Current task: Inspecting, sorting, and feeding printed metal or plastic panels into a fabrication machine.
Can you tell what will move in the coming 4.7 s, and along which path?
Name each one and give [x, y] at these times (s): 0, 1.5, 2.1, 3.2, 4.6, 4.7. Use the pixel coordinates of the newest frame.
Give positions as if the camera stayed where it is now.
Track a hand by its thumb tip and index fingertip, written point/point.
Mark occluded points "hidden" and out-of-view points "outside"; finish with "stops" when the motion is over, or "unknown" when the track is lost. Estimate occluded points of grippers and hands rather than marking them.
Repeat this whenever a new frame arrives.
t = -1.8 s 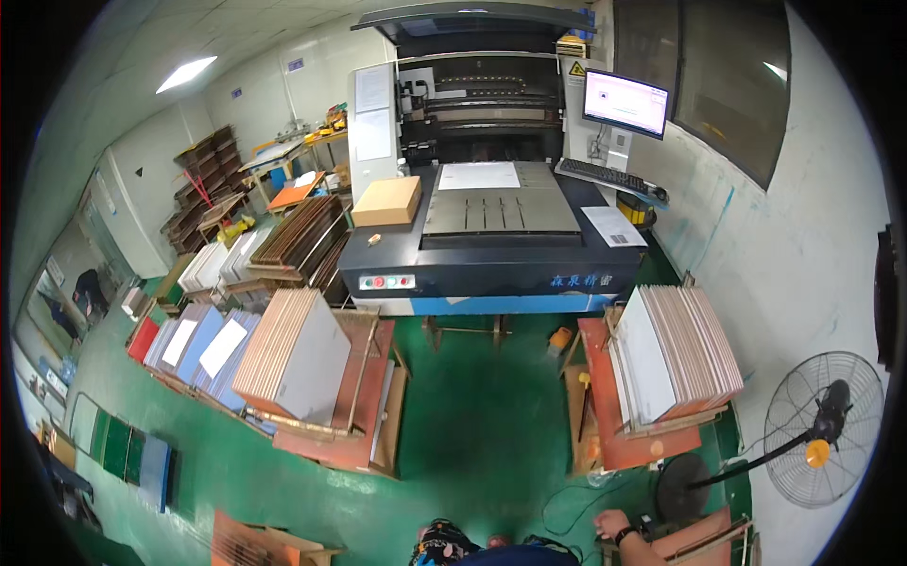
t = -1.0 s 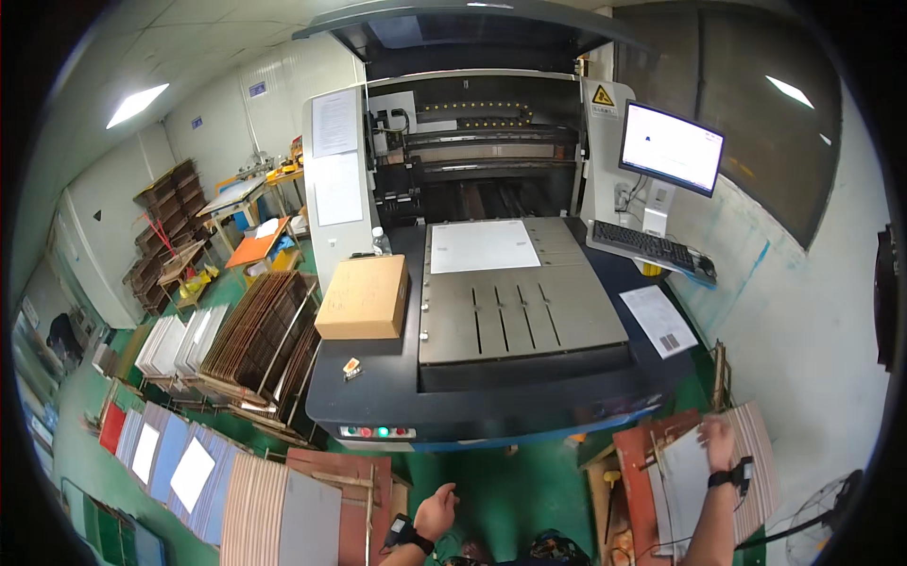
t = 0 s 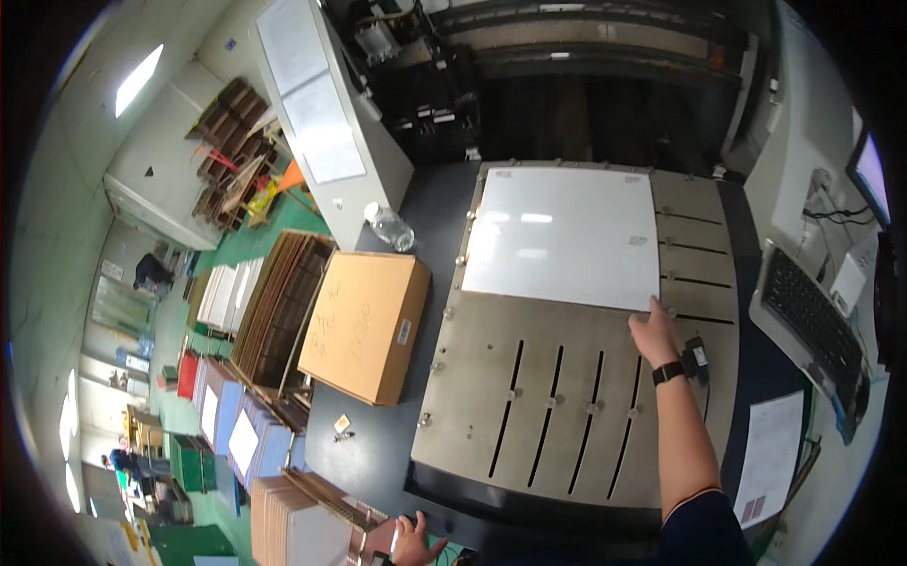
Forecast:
large white printed panel: [564, 235] outside outside outside [311, 563] [311, 563]
left hand: [448, 546]/[415, 516] outside outside outside outside outside
right hand: [633, 321]/[647, 301] outside outside [267, 546]/[271, 539] [284, 504]/[279, 486] [293, 507]/[286, 488]

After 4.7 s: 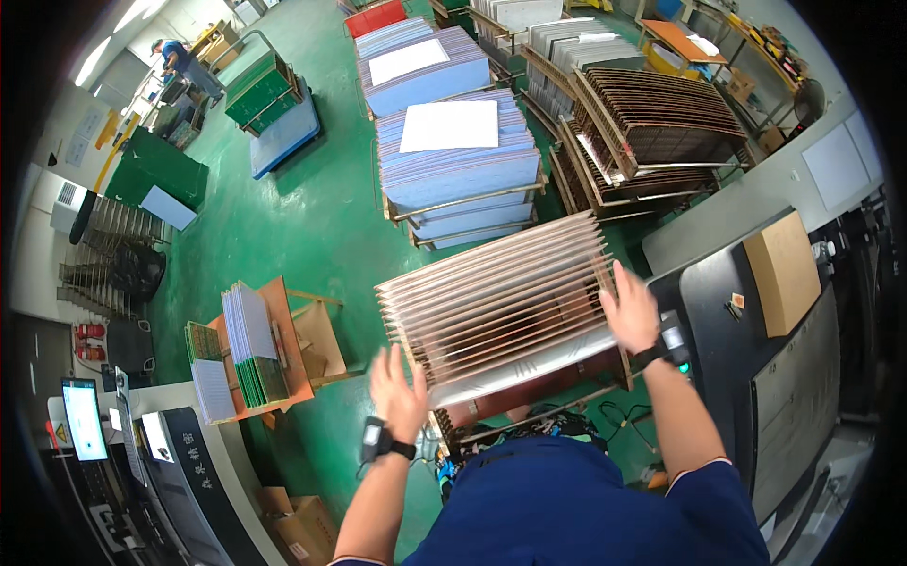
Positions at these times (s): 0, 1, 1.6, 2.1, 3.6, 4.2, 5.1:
large white printed panel: [524, 369] [524, 369] [527, 367] [525, 368] [563, 354] stops
left hand: [415, 368]/[391, 349] [384, 367]/[380, 359] [428, 407]/[425, 402] [427, 406]/[425, 405] [395, 391]/[387, 376] [512, 497]/[516, 488] [613, 506]/[610, 500]
right hand: [610, 293]/[622, 265] [632, 264]/[625, 256] [631, 327]/[631, 319] [633, 323]/[634, 320] [691, 499]/[698, 492] outside outside

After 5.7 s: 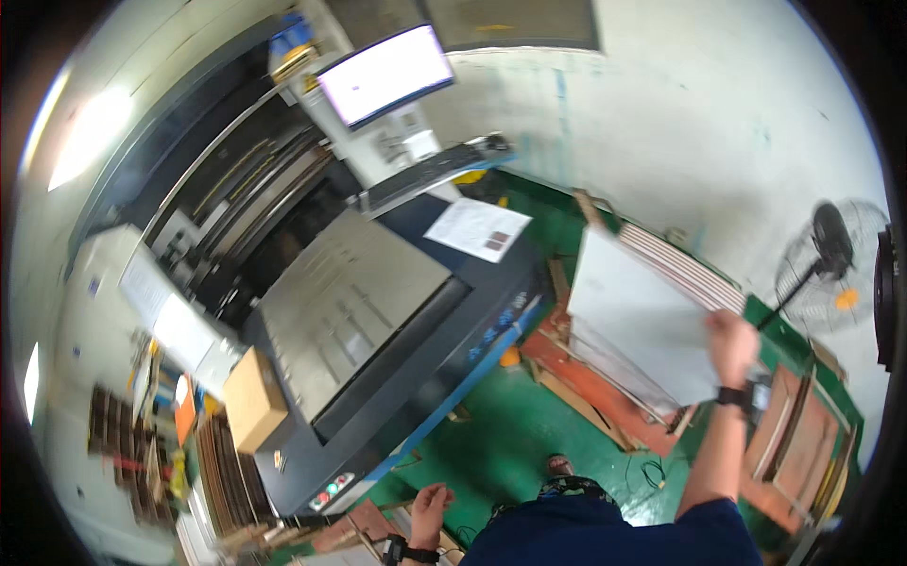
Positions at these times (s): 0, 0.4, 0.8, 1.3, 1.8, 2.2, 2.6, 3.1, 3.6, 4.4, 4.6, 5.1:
large white printed panel: [645, 318] [530, 211] [418, 360] [372, 374] [352, 344] [286, 292] [294, 297] [282, 294] [282, 294] [285, 290] [280, 298] [274, 296]
left hand: [442, 491]/[444, 486] [420, 471]/[400, 457] [348, 432]/[312, 414] [329, 458]/[344, 451] [325, 448]/[338, 444] [367, 468]/[334, 481] [370, 463]/[339, 480] [366, 471]/[334, 484] [370, 476]/[334, 490] [365, 466]/[333, 481] [372, 469]/[341, 485] [369, 461]/[337, 477]
right hand: [715, 324]/[716, 323] [679, 322]/[678, 270] [538, 334]/[502, 304] [552, 310]/[548, 293] [459, 275]/[456, 280] [368, 240]/[370, 245] [370, 270]/[375, 271] [365, 261]/[369, 255] [279, 190]/[277, 179] [346, 302]/[340, 295] [347, 309]/[341, 299] [390, 356]/[386, 346]

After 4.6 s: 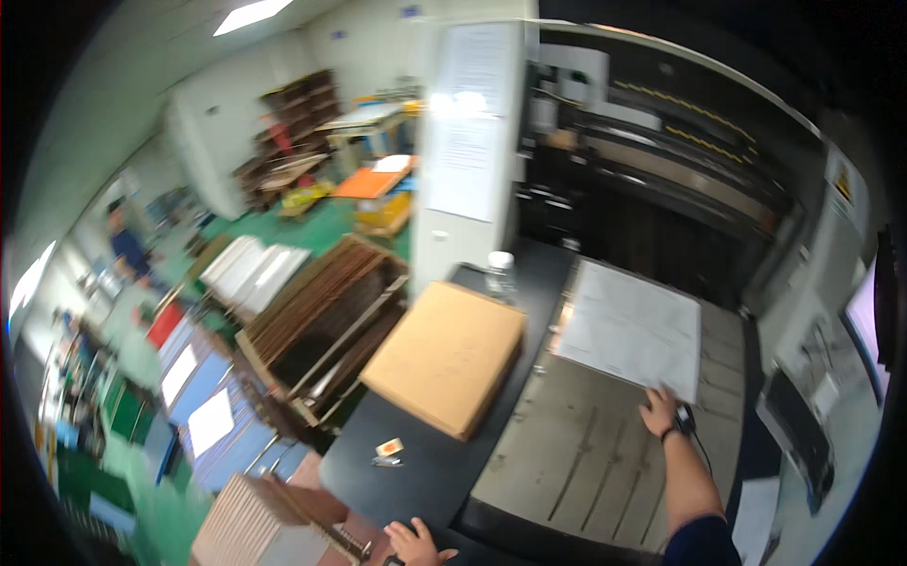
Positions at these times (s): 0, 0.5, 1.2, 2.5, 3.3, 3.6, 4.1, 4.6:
left hand: [454, 554]/[414, 523] [461, 541]/[421, 510] outside unknown
right hand: [641, 410]/[649, 390] [606, 535]/[616, 517] outside unknown

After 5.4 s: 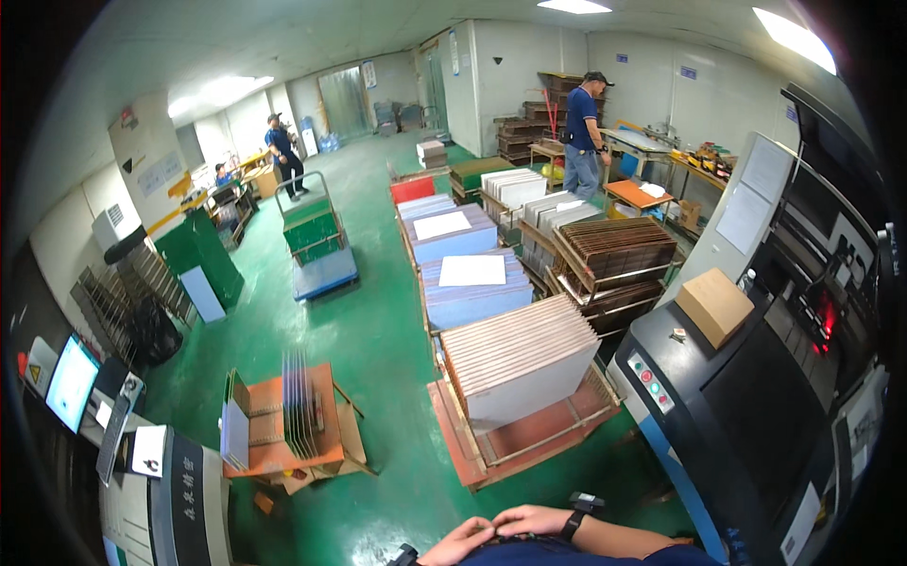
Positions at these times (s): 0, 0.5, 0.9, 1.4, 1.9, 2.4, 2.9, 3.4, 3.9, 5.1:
left hand: [488, 531]/[496, 529] [487, 533]/[496, 531] [494, 530]/[508, 523] [499, 537]/[506, 521] [505, 537]/[495, 527] [492, 557]/[487, 558] outside outside outside unknown
right hand: [499, 532]/[489, 531] [517, 517]/[501, 510] [511, 529]/[492, 526] [502, 518]/[480, 511] [504, 523]/[490, 522] [492, 525]/[490, 525] outside outside [238, 536]/[244, 542] [106, 488]/[110, 493]

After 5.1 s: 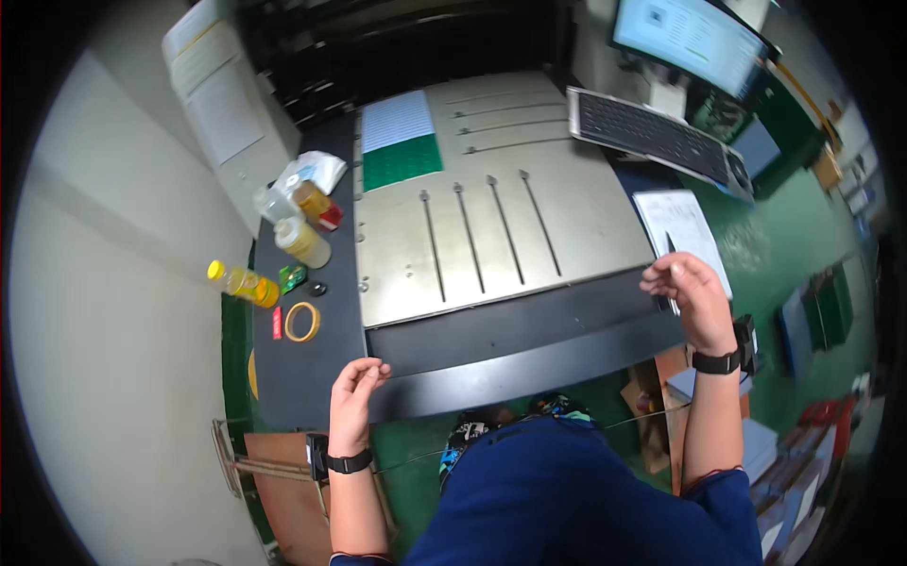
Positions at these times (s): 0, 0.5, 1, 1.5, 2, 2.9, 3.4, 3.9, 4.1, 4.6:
green and white circuit panel: [398, 137] [398, 137] [398, 137] [401, 130] [479, 211] [742, 446] [769, 466] [741, 435] [732, 441] [731, 447]
left hand: [374, 370]/[379, 363] [352, 380]/[356, 380] [373, 382]/[373, 391] [375, 376]/[373, 386] [388, 345]/[397, 342] [704, 430]/[706, 416] [583, 430]/[579, 432] [538, 406]/[534, 407] [529, 398]/[528, 400] [575, 417]/[570, 419]
right hand: [676, 266]/[658, 266] [474, 156]/[469, 154] [451, 170]/[449, 173] [448, 168]/[449, 161] [656, 314]/[659, 299] [696, 540]/[701, 526] [727, 500]/[735, 494] [711, 462]/[715, 462] [697, 470]/[702, 472] [695, 473]/[701, 474]

